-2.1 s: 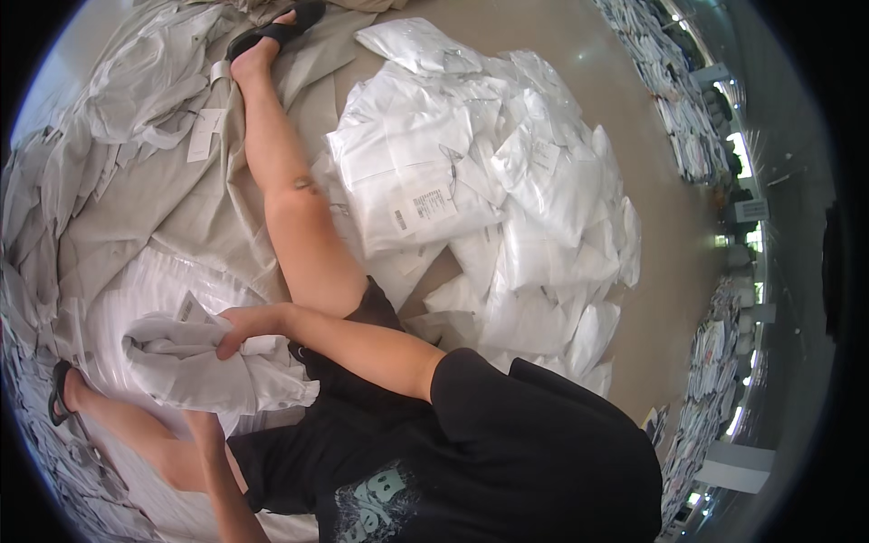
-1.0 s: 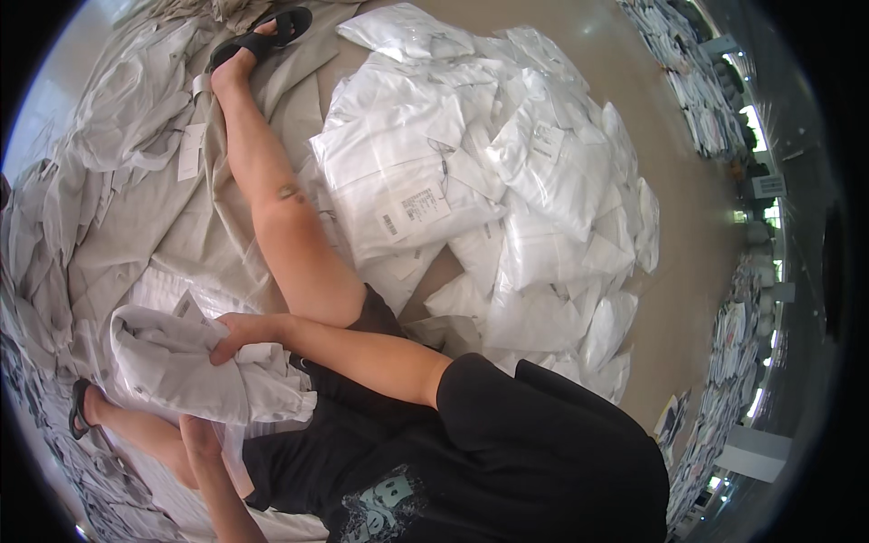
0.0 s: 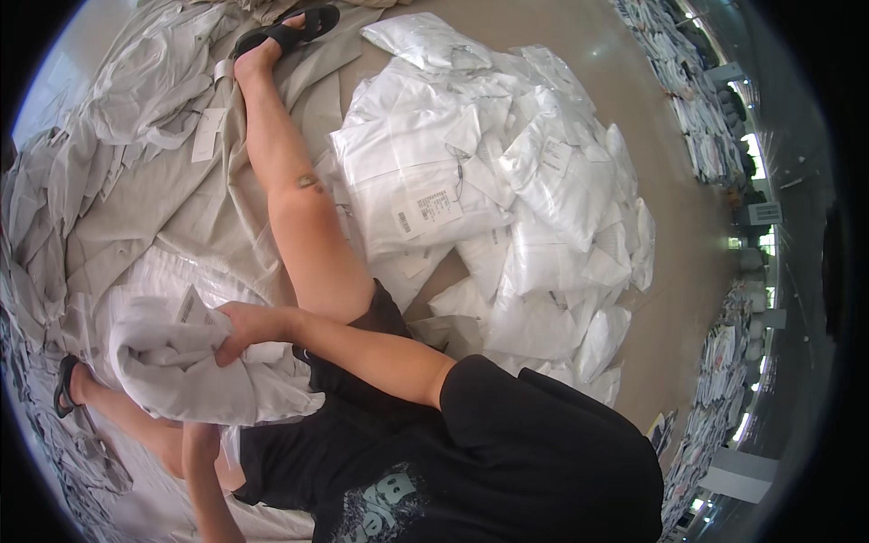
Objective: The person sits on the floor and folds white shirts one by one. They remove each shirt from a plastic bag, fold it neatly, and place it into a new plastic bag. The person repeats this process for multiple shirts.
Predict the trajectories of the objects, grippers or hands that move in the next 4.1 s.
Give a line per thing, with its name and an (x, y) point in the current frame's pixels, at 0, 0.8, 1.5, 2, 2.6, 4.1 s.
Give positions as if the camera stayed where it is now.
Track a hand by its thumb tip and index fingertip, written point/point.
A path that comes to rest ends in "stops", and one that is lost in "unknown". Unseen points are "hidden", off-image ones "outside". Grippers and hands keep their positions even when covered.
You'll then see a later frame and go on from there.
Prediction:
white shirt with hang tag: (204, 367) (217, 311) (259, 418) (208, 363) (218, 361) (194, 360)
clear plastic zip bag: (183, 278) (140, 369) (191, 372) (164, 366) (170, 367) (153, 375)
left hand: (205, 388)/(209, 378) (102, 384)/(95, 374) (221, 380)/(228, 360) (201, 413)/(193, 397) (168, 413)/(163, 405) (189, 402)/(184, 395)
right hand: (223, 367)/(197, 344) (232, 319)/(212, 298) (276, 400)/(249, 392) (211, 347)/(197, 335) (223, 354)/(213, 329) (201, 362)/(201, 333)

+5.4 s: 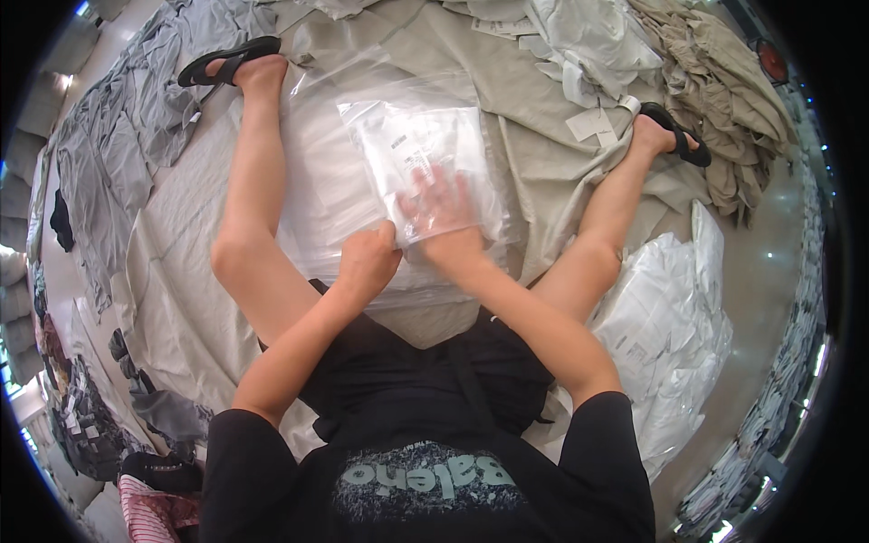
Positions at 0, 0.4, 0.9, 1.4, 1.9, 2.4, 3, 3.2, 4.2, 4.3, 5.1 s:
white shirt with hang tag: (424, 163) (425, 184) (426, 186) (423, 190) (427, 151) (432, 172) (430, 194) (439, 167) (419, 210) (435, 203) (722, 380)
clear plastic zip bag: (421, 174) (428, 189) (426, 191) (422, 196) (427, 151) (434, 161) (421, 189) (440, 156) (419, 210) (435, 203) (722, 380)
clear plastic zip bag: hidden hidden hidden hidden (416, 273) (416, 273) (416, 273) (416, 273) (416, 273) (416, 273) (402, 187)
left hand: (394, 249)/(386, 240) (393, 267)/(390, 261) (389, 263)/(388, 259) (372, 261)/(372, 256) (311, 139)/(314, 134) (317, 85)/(318, 68) (470, 121)/(476, 114) (394, 95)/(392, 90) (390, 174)/(380, 180) (398, 168)/(398, 172) (392, 210)/(390, 177)
right hand: (417, 224)/(404, 192) (425, 232)/(448, 184) (397, 262)/(387, 242) (475, 267)/(470, 247) (519, 154)/(524, 147) (539, 129)/(535, 127) (549, 132)/(540, 122) (559, 121)/(547, 113) (407, 198)/(419, 157) (446, 180)/(469, 147) (680, 346)/(676, 313)

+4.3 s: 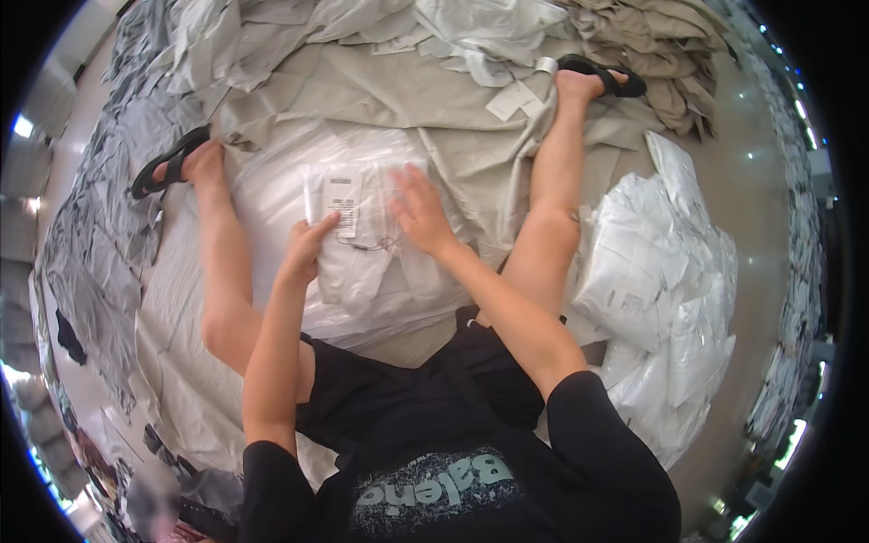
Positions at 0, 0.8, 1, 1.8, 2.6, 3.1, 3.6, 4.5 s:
white shirt with hang tag: (377, 233) (720, 299) (693, 302) hidden hidden hidden hidden hidden
clear plastic zip bag: (377, 233) (720, 299) (693, 302) hidden hidden hidden hidden hidden
white shirt with hang tag: (486, 30) (486, 30) (486, 30) (459, 7) (335, 69) (213, 113) (125, 301) (299, 336)
clear plastic zip bag: (278, 204) (341, 230) (299, 246) (304, 201) (320, 446) (320, 446) (320, 446) hidden
left hand: (338, 213)/(342, 216) (352, 251)/(341, 221) (360, 241)/(348, 227) (339, 178)/(348, 200) outside unknown
right hand: (385, 207)/(396, 170) (663, 282)/(650, 250) (510, 152)/(502, 136) outside outside/(370, 12) (345, 22)/(356, 20) (219, 507)/(178, 472) (410, 327)/(388, 324)

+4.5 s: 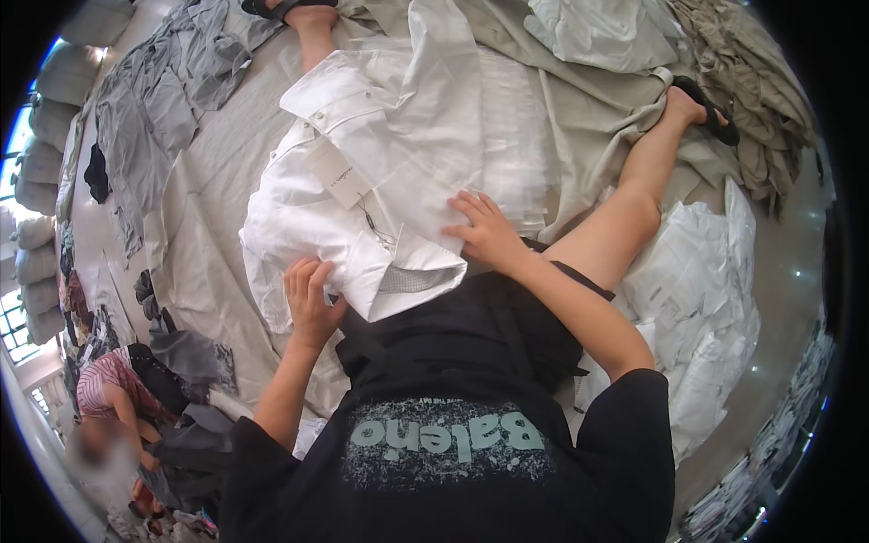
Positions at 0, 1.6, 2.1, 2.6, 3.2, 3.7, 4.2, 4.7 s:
white shirt with hang tag: (373, 183) (454, 64) (474, 80) (469, 81) (458, 48) (507, 78) (508, 75) (507, 30)
left hand: (337, 291)/(330, 262) outside (348, 160)/(370, 131) (292, 88)/(292, 77) (298, 26)/(295, 27) (501, 100)/(508, 70) (401, 199)/(410, 191) (442, 60)/(444, 35)
right hand: (466, 241)/(449, 227) outside (548, 142)/(552, 114) (446, 57)/(439, 33) (412, 61)/(429, 38) (611, 106)/(576, 95) (638, 103)/(624, 88) (571, 126)/(542, 110)

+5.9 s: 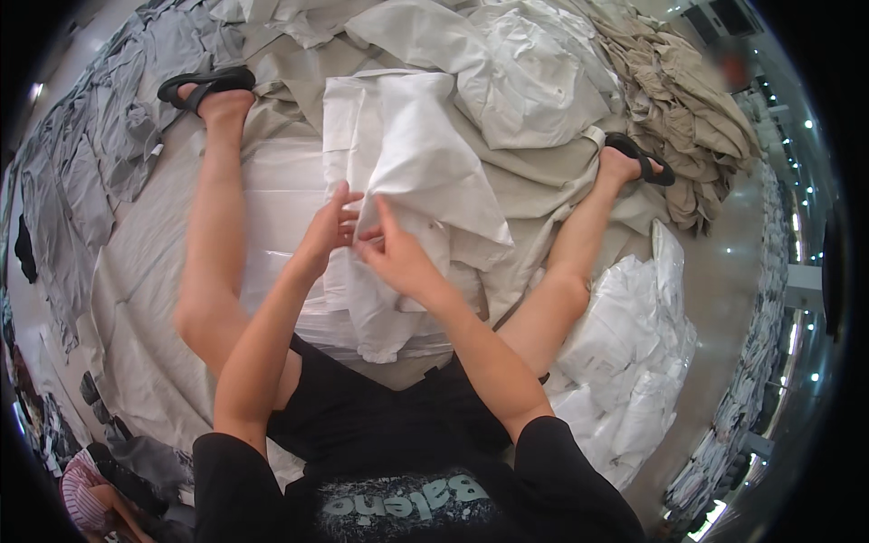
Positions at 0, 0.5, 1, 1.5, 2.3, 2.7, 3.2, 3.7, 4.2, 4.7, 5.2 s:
white shirt with hang tag: (401, 204) (397, 208) (386, 212) (376, 218) (377, 224) (376, 218) (382, 217) (369, 188) (385, 258) (380, 267) (373, 263)
left hand: (353, 190)/(361, 202) (365, 231)/(359, 222) (398, 176)/(370, 133) (351, 306)/(322, 254) (334, 314)/(335, 283) (372, 260)/(368, 213) (399, 252)/(400, 219) (384, 226)/(378, 199) (305, 230)/(308, 242) (330, 233)/(315, 246) (312, 190)/(306, 217)
right hand: (364, 248)/(378, 201) (504, 229)/(513, 186) (416, 220)/(411, 213) (379, 165)/(378, 135) (428, 161)/(429, 153) (409, 200)/(414, 199) (447, 119)/(459, 117) (457, 197)/(449, 177) (460, 243)/(464, 214) (387, 199)/(395, 180) (413, 220)/(420, 198)

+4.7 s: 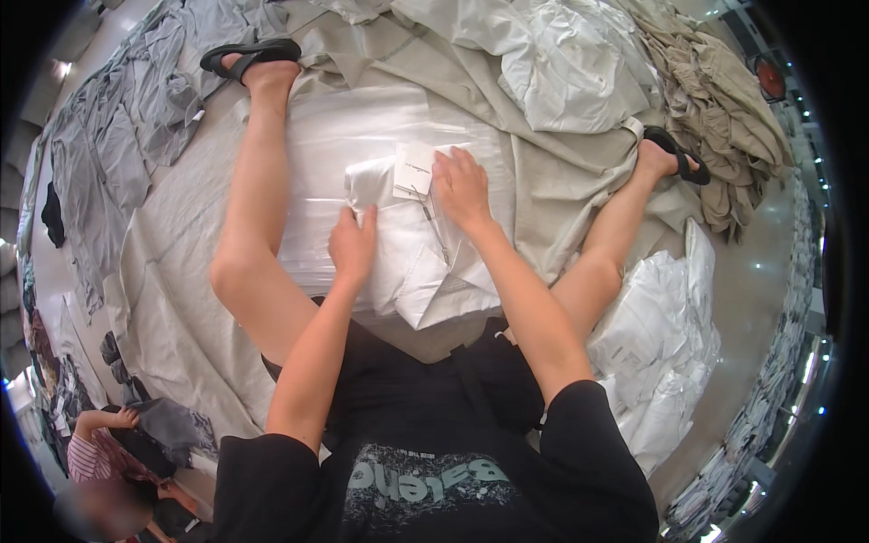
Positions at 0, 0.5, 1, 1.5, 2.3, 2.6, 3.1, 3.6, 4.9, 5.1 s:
white shirt with hang tag: (418, 238) (411, 232) (418, 222) (417, 232) (420, 235) (427, 231) (425, 205) (499, 220) (492, 274) (472, 273)
clear plastic zip bag: (346, 143) (346, 143) (346, 143) (346, 143) (346, 143) (346, 143) (346, 143) (369, 217) (396, 179) (401, 188)
left hand: (371, 201)/(354, 213) (354, 159)/(346, 185) (393, 221)/(380, 228) (377, 224)/(344, 220) (397, 243)/(364, 229) (408, 247)/(380, 232) (449, 261)/(422, 223) (358, 238)/(353, 239) (386, 211)/(391, 198) (411, 223)/(409, 219)
right hand: (430, 170)/(438, 153) (455, 191)/(462, 170) (415, 230)/(421, 214) (446, 236)/(485, 207) (446, 239)/(467, 210) (455, 243)/(469, 224) (405, 248)/(456, 193) (500, 218)/(502, 202) (484, 272)/(461, 244) (467, 265)/(440, 244)

